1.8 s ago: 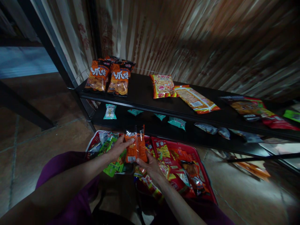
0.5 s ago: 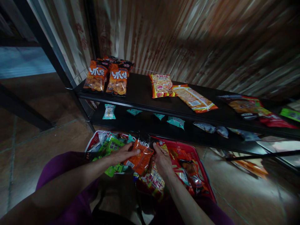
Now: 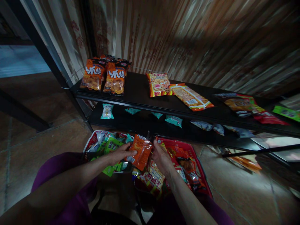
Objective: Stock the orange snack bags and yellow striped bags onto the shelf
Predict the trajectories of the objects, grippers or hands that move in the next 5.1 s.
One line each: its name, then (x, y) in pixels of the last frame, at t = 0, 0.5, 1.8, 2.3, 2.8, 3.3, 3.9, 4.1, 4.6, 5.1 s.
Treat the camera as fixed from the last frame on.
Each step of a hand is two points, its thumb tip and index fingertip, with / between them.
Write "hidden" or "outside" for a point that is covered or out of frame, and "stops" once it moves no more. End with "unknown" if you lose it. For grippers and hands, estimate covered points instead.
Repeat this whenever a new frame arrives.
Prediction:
orange snack bag: (141, 151) (141, 150) (136, 142) (134, 140) (134, 140) (136, 141) (135, 139) (134, 139) (136, 141) (143, 141)
left hand: (138, 152)/(139, 146) (135, 148)/(136, 143) (133, 139)/(136, 141) (133, 139)/(136, 141) (132, 140)/(134, 140) (134, 143)/(137, 141) (133, 143)/(134, 140) (134, 143)/(133, 139) (136, 148)/(136, 138) (137, 153)/(139, 140)
right hand: (154, 141)/(150, 142) (150, 143)/(147, 144) (145, 147)/(143, 144) (141, 150)/(140, 146) (143, 149)/(141, 146) (144, 149)/(140, 148) (140, 151)/(139, 146) (140, 151)/(139, 144) (142, 152)/(143, 141) (138, 154)/(141, 140)

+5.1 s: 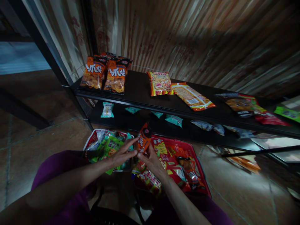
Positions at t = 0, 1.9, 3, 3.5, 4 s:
orange snack bag: (143, 140) (140, 147) (141, 154) (135, 146) (127, 137)
left hand: (137, 152)/(139, 140) (136, 165)/(138, 153) (138, 171)/(143, 157) (131, 160)/(134, 143) (123, 147)/(120, 128)
right hand: (138, 153)/(141, 139) (142, 153)/(141, 146) (143, 163)/(138, 153) unknown

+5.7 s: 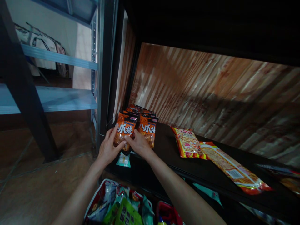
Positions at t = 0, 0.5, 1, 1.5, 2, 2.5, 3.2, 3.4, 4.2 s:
orange snack bag: (125, 129) (126, 129) (126, 127) (126, 126) stops
left hand: (123, 141)/(118, 125) (125, 139)/(119, 124) (125, 136)/(120, 123) (125, 134)/(120, 123) (124, 134)/(118, 124) (128, 147)/(127, 134) (127, 144)/(124, 133) (126, 143)/(124, 133) (123, 141)/(122, 132)
right hand: (126, 136)/(127, 134) (134, 133)/(133, 132) (135, 123)/(136, 122) (131, 123)/(133, 112) (135, 120)/(133, 114) (136, 116)/(133, 113) (130, 115)/(132, 110) (130, 111)/(131, 111) (142, 105)/(140, 110)

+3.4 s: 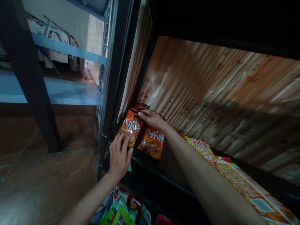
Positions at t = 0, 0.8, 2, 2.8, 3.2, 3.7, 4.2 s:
right hand: (139, 113)/(139, 112) (152, 107)/(149, 112) (131, 133)/(130, 121) (161, 139)/(172, 127) (157, 142)/(167, 136) (157, 140)/(165, 134) (152, 141)/(162, 135)

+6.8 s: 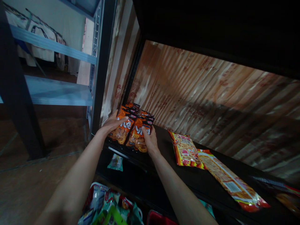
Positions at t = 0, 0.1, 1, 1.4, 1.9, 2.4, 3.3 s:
left hand: (126, 118)/(120, 111) (127, 117)/(123, 111) (129, 116)/(128, 113) (128, 121)/(123, 111) (131, 133)/(126, 116) (128, 132)/(123, 117) (128, 131)/(123, 117)

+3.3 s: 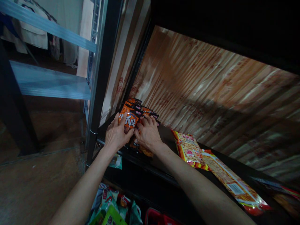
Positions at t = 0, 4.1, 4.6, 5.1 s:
orange snack bag: (129, 120) (125, 125) stops
left hand: (131, 129)/(126, 113) (131, 115)/(124, 106) (131, 116)/(125, 106) (131, 116)/(121, 104)

